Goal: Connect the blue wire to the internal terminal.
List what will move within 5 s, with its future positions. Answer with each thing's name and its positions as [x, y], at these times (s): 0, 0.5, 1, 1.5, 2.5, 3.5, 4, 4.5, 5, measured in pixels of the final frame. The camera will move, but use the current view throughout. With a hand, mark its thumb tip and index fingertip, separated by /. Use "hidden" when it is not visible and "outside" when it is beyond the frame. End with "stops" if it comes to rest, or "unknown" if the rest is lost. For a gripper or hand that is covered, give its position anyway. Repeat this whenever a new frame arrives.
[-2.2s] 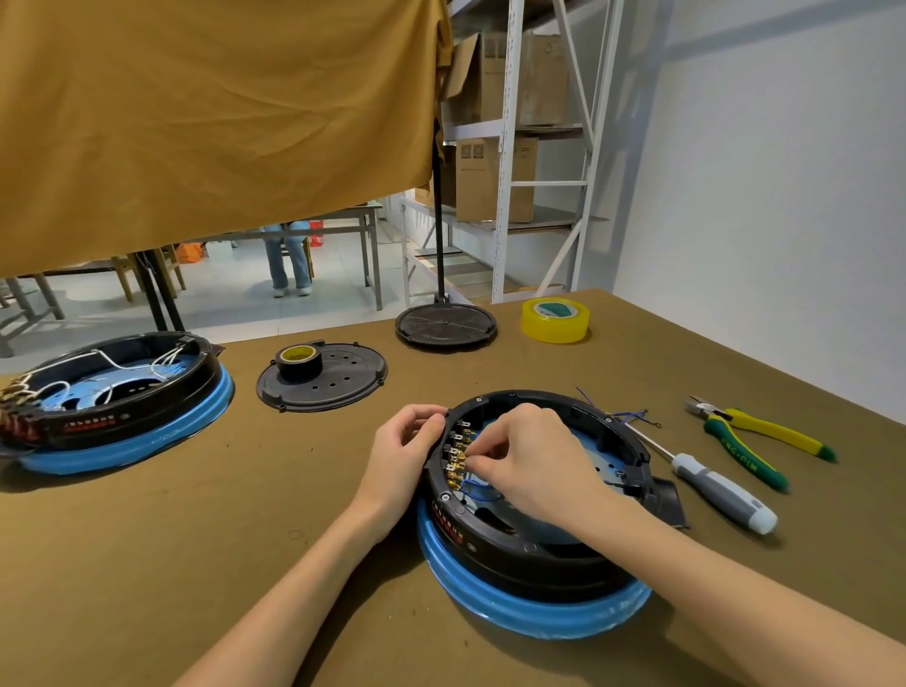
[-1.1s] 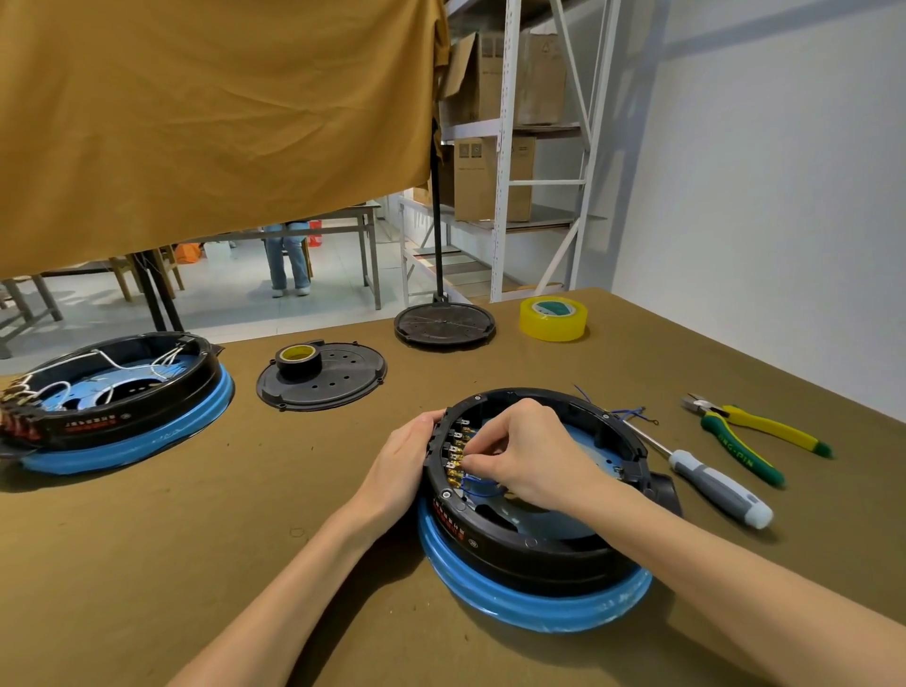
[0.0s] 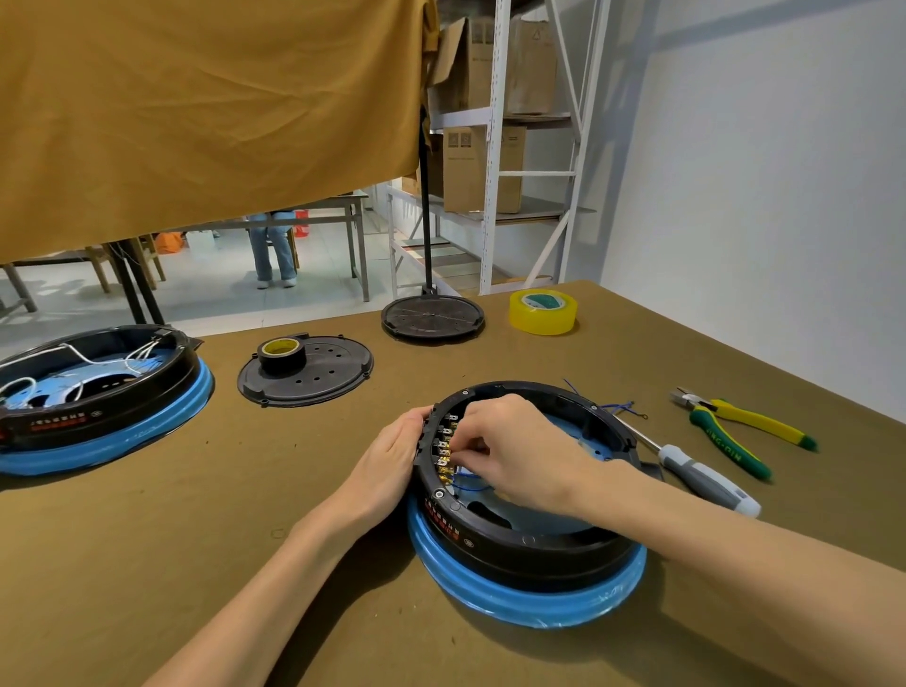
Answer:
short blue wire with brass end connectors: [620, 407] [620, 407] [620, 407] [620, 407] [620, 407] [621, 402] [622, 400] [625, 324] [626, 378]
left hand: [418, 412]/[447, 410] [419, 414]/[448, 411] [420, 411]/[452, 414] [417, 410]/[451, 417] [421, 410]/[452, 418] [455, 421]/[470, 412] [445, 417]/[458, 408] [442, 416]/[458, 408] [529, 369]/[543, 359]
right hand: [456, 453]/[455, 461] [456, 452]/[450, 457] [448, 451]/[445, 454] [449, 453]/[446, 456] [452, 471]/[463, 468] [605, 380]/[595, 379] [601, 367]/[599, 372] [593, 297]/[577, 295] [560, 348]/[546, 333]

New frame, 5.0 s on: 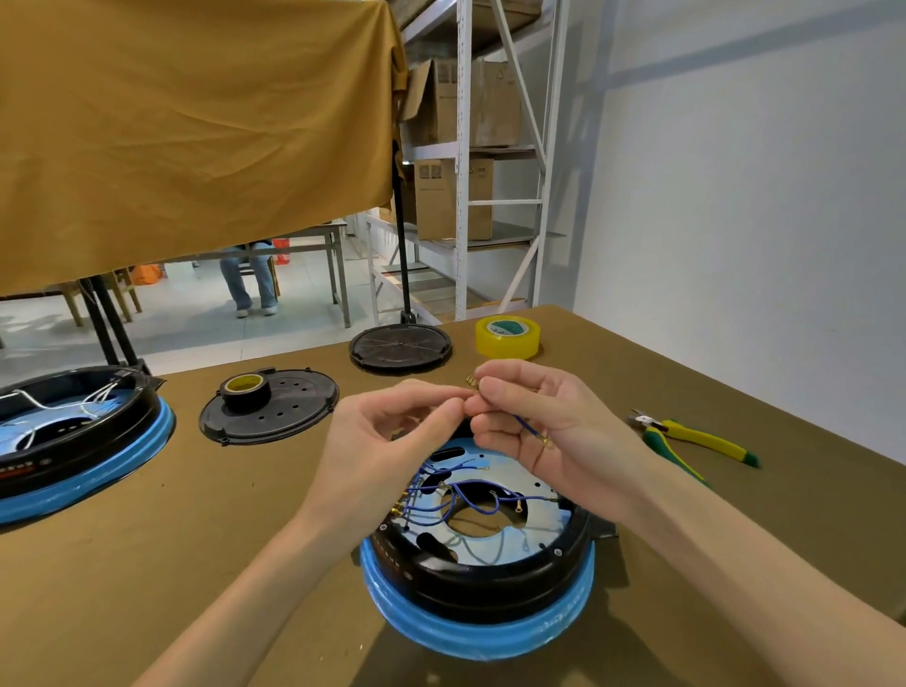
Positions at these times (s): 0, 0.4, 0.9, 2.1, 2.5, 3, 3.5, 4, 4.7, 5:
short blue wire with brass end connectors: [521, 421] [526, 446] [461, 464] [522, 484] [522, 482] [546, 485] [542, 485] [544, 483] [534, 481] [534, 480]
blue jumper wire with several brass connectors: [530, 412] [530, 412] [530, 412] [530, 412] [530, 412] [530, 412] [530, 412] [530, 412] [527, 416] [550, 399]
left hand: [458, 407]/[473, 396] [479, 420]/[482, 403] [462, 426]/[469, 429] [541, 474]/[550, 477] [538, 473]/[545, 478] [544, 476]/[546, 485] [539, 476]/[540, 484] [541, 468]/[542, 480] [528, 458]/[536, 473] [527, 456]/[534, 472]
right hand: [484, 387]/[471, 373] [487, 403]/[476, 406] [540, 380]/[527, 390] [533, 425]/[518, 429] [533, 424]/[518, 428] [533, 422]/[522, 429] [533, 420]/[521, 426] [557, 392]/[537, 413] [528, 427]/[550, 442] [554, 381]/[558, 408]

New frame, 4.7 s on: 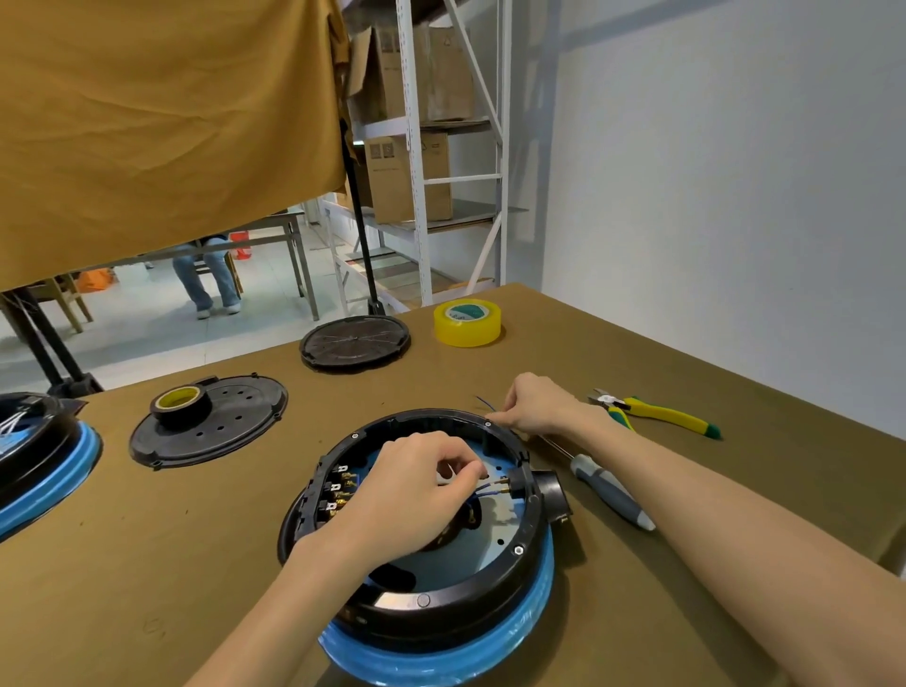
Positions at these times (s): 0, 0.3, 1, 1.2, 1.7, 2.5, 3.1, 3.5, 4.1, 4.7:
blue jumper wire with several brass connectors: [488, 405] [510, 385] [495, 392] [475, 394] [422, 386] [377, 481] [381, 489] [380, 488] [374, 497] [373, 498]
left hand: [480, 457]/[489, 472] [478, 455]/[487, 471] [493, 431]/[485, 392] [449, 406]/[465, 394] [394, 379]/[402, 378] [307, 459]/[324, 447] [315, 466]/[342, 460] [315, 467]/[343, 460] [312, 470]/[351, 468] [320, 473]/[355, 460]
right hand: [488, 418]/[511, 431] [512, 367]/[516, 395] [476, 363]/[472, 378] [468, 363]/[464, 376] [470, 364]/[470, 392] [372, 454]/[366, 475] [374, 475]/[371, 479] [374, 474]/[369, 476] [363, 472]/[367, 474] [357, 470]/[364, 472]

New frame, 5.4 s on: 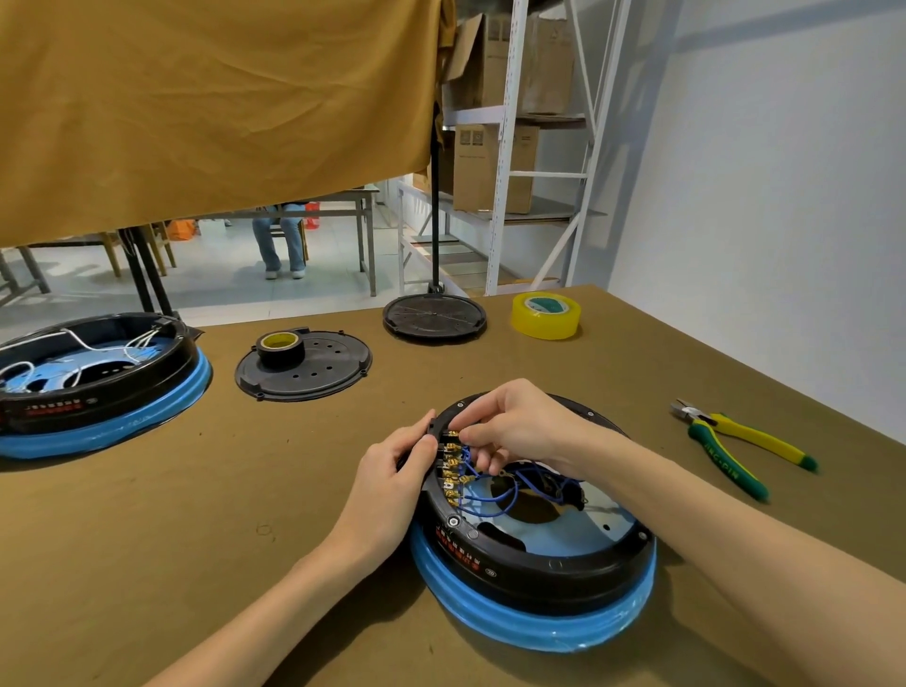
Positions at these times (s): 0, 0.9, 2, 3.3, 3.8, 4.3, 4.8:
right hand: [465, 438]/[454, 435] [452, 447]/[450, 444] [465, 441]/[459, 442] [452, 449]/[454, 449] [461, 448]/[458, 447] [453, 448]/[454, 448] [459, 472]/[460, 467]

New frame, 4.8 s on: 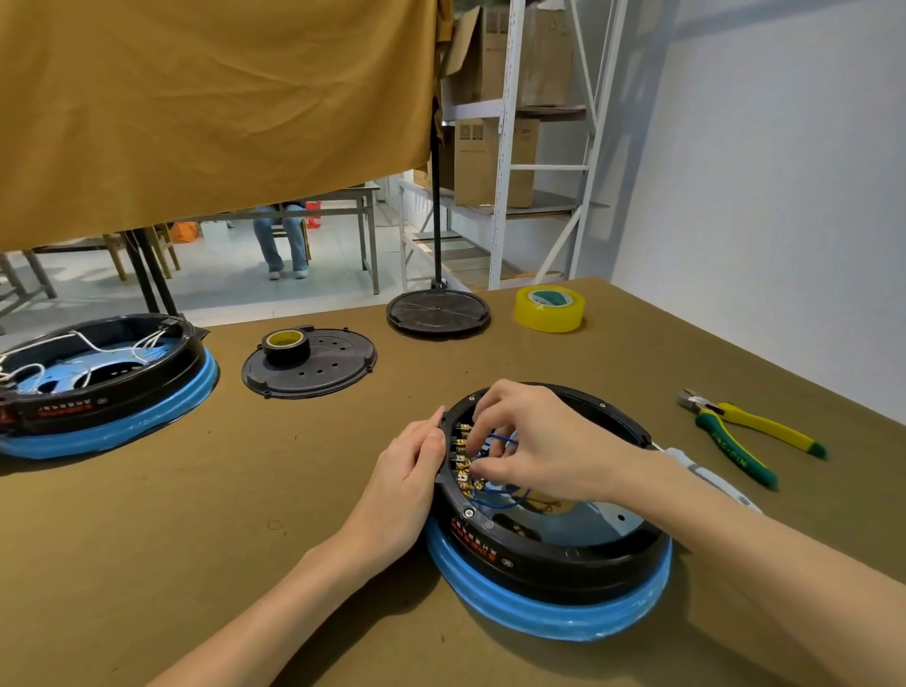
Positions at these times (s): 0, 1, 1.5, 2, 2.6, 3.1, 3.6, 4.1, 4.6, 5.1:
left hand: [442, 424]/[447, 403] [440, 424]/[444, 402] [439, 424]/[445, 402] [439, 426]/[443, 399] [449, 435]/[437, 400] [450, 432]/[431, 392] [448, 432]/[437, 400] [445, 431]/[431, 394] [447, 432]/[437, 397] [448, 433]/[439, 398]

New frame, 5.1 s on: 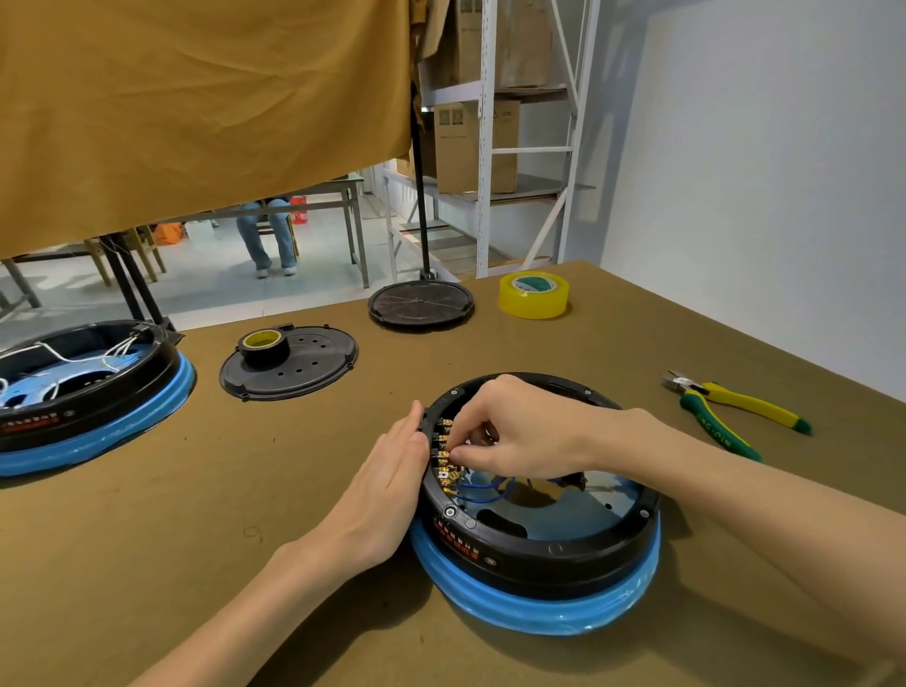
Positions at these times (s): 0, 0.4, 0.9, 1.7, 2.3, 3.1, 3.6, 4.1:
right hand: [451, 445]/[447, 457] [446, 449]/[454, 464] [445, 447]/[461, 466] [454, 481]/[449, 476] [454, 475]/[450, 477] [449, 471]/[448, 477] [454, 474]/[445, 480] [448, 477]/[450, 485]

